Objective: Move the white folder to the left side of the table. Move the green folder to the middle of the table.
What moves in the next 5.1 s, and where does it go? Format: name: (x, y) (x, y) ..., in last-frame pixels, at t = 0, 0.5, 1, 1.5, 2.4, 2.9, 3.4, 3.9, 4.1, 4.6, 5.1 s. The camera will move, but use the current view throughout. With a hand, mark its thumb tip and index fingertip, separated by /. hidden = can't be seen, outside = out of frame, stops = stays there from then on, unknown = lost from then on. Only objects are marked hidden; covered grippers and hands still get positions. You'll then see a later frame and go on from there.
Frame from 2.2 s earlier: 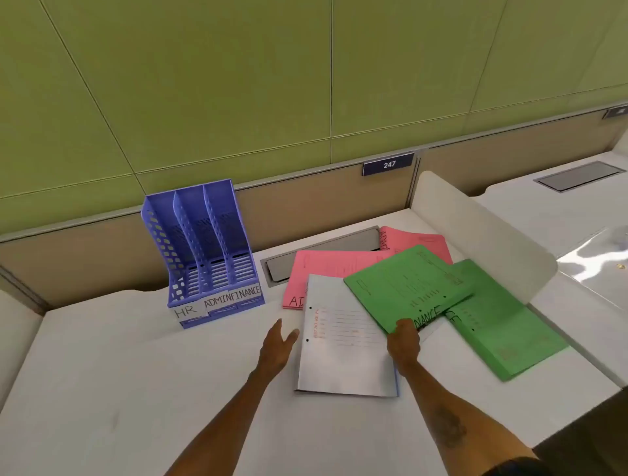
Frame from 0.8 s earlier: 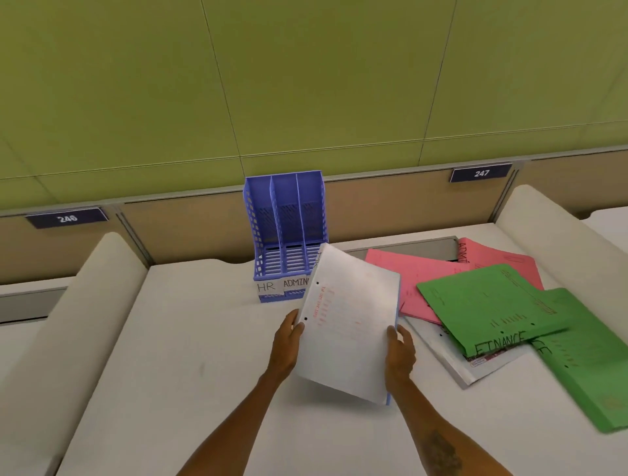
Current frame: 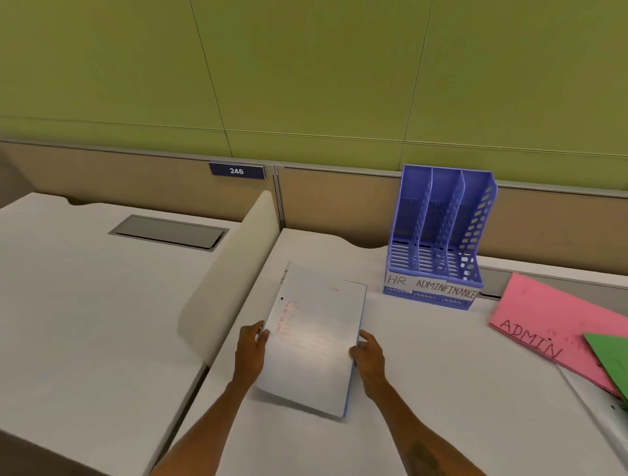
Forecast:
white folder with blue edge: (312, 339) (282, 343) (278, 345) (287, 329) stops
green FINANCE folder: (612, 358) (612, 358) (612, 358) (612, 358) (612, 358) outside outside outside (609, 309) (545, 310) (590, 343)
left hand: (266, 332)/(263, 323) (235, 339)/(232, 334) (237, 342)/(231, 336) (288, 313)/(270, 299) (469, 329)/(448, 303) (529, 355)/(505, 331) (516, 353)/(494, 333) (512, 345)/(496, 327) (510, 338)/(495, 319) (505, 317)/(481, 287) (566, 328)/(548, 291)
right hand: (352, 353)/(357, 334) (320, 349)/(322, 349) (321, 347)/(317, 348) (336, 324)/(349, 308) (545, 348)/(565, 343) outside outside outside outside outside outside

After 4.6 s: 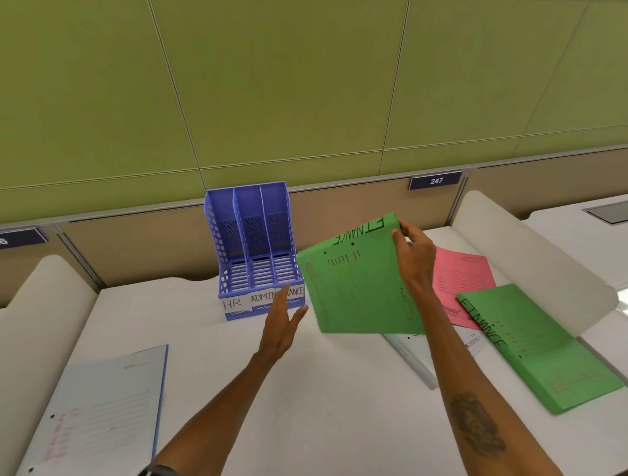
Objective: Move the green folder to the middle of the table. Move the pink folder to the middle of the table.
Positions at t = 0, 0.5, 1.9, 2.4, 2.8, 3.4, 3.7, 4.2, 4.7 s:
green FINANCE folder: (361, 280) (387, 295) (341, 374) (341, 374) (340, 375) (342, 367) (341, 374) stops
light pink ADMIN folder: (370, 289) (370, 289) (370, 289) (370, 289) (383, 292) (383, 286) (416, 265) (377, 257) (280, 289)
left hand: (306, 306)/(288, 286) (342, 299)/(329, 272) (302, 373)/(296, 370) (307, 355)/(295, 349) (307, 354)/(295, 347) (303, 351)/(296, 344) (305, 353)/(294, 343) (317, 301)/(307, 297) (251, 301)/(235, 294)
right hand: (396, 231)/(400, 218) (388, 227)/(383, 222) (368, 346)/(371, 336) (416, 324)/(428, 319) (431, 316)/(436, 321) (426, 300)/(423, 300) (452, 285)/(450, 280) (394, 307)/(398, 291) (314, 337)/(314, 323)

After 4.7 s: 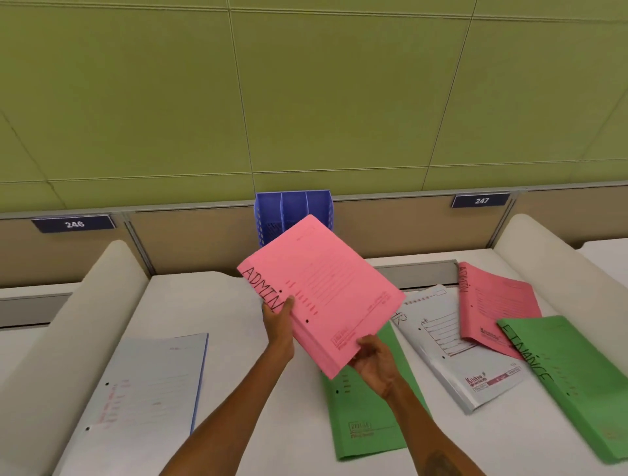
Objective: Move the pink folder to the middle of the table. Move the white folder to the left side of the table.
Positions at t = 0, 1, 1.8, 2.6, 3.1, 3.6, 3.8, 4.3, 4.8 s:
green FINANCE folder: (371, 402) (371, 402) (371, 402) (369, 378) (356, 380) (360, 385) stops
light pink ADMIN folder: (320, 292) (258, 395) (259, 393) (253, 395) (256, 398) (256, 392) stops
left hand: (294, 300)/(279, 292) (215, 372)/(206, 373) (216, 378)/(216, 368) (221, 392)/(212, 377) (223, 393)/(214, 381) (267, 379)/(259, 359) (308, 380)/(302, 355) (361, 376)/(356, 363) (382, 377)/(379, 369)
right hand: (353, 341)/(353, 329) (290, 374)/(294, 364) (289, 383)/(304, 366) (314, 385)/(330, 360) (314, 393)/(317, 367) (355, 377)/(363, 361) (392, 377)/(401, 363) (480, 394)/(494, 404) (477, 384)/(480, 393)

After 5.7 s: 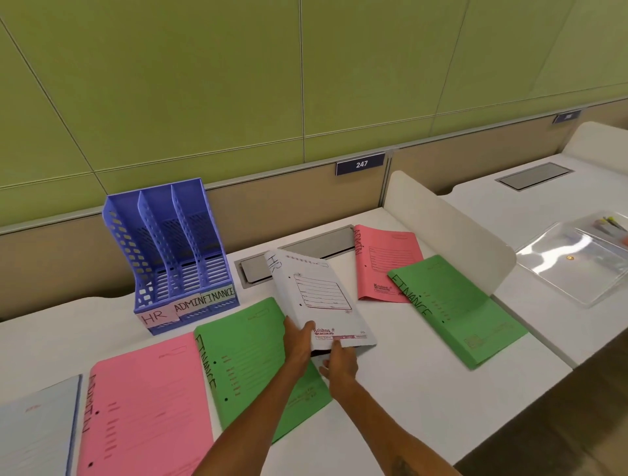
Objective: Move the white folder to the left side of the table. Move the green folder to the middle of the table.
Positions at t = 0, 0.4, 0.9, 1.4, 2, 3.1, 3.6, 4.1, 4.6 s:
white HR folder: (318, 299) (296, 287) (241, 305) (143, 363) (17, 461) outside outside stops
left hand: (314, 324)/(299, 319) (279, 318)/(267, 301) (194, 355)/(185, 330) (54, 406)/(59, 393) outside outside (9, 448)/outside (153, 394)/(136, 378) (221, 395)/(220, 375)
right hand: (335, 341)/(333, 345) (346, 326)/(349, 341) (275, 300)/(281, 295) (174, 349)/(187, 335) (63, 435)/(77, 407) (57, 457)/(64, 454) (91, 412)/(101, 394) (199, 368)/(208, 346) (286, 365)/(298, 347)

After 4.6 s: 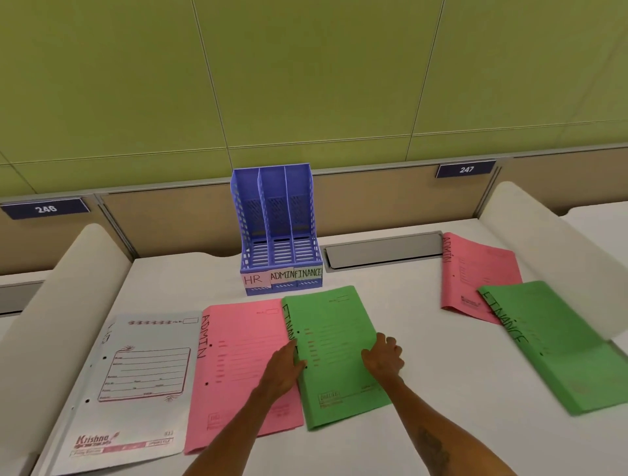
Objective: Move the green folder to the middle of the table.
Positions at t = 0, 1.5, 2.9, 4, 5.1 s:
green FINANCE folder: (557, 342) (557, 342) (568, 343) (426, 313) (360, 349)
left hand: (306, 362)/(305, 344) (339, 340)/(334, 324) (376, 354)/(373, 342) (373, 314)/(358, 308) (329, 349)/(319, 336)
right hand: (365, 352)/(377, 338) (431, 348)/(438, 342) (604, 403)/(590, 418) (418, 370)/(416, 352) (397, 356)/(395, 345)

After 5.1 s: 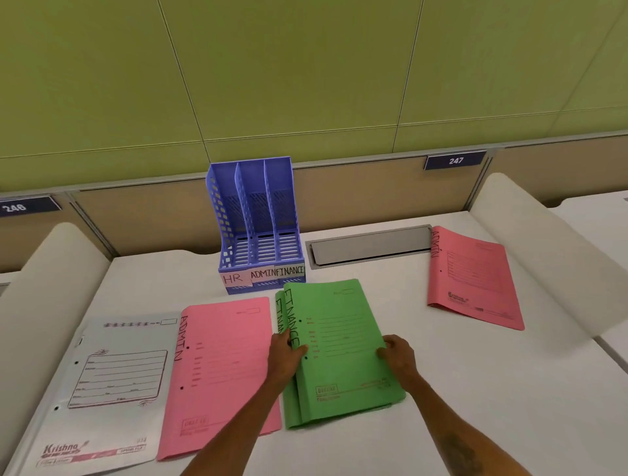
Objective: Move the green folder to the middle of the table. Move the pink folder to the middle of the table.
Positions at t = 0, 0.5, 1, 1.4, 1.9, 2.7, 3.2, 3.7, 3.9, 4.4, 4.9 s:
darker pink ADMIN folder: (473, 276) (473, 276) (473, 276) (473, 276) (477, 271) (479, 272) (459, 261) (377, 255) (328, 268) (273, 310) (230, 352)
left hand: (309, 350)/(300, 336) (302, 351)/(292, 337) (298, 334)/(294, 319) (301, 330)/(301, 319) (302, 328)/(304, 320) (304, 320)/(308, 313) (315, 321)/(319, 311) (309, 295)/(306, 288) (295, 288)/(293, 286) (251, 323)/(245, 310) (198, 347)/(188, 340)
right hand: (379, 355)/(378, 344) (374, 353)/(379, 343) (414, 327)/(413, 326) (446, 305)/(438, 307) (440, 300)/(438, 302) (457, 289)/(452, 296) (433, 289)/(439, 281) (366, 309)/(372, 296) (332, 328)/(336, 314) (332, 320)/(326, 315) (278, 334)/(274, 330)

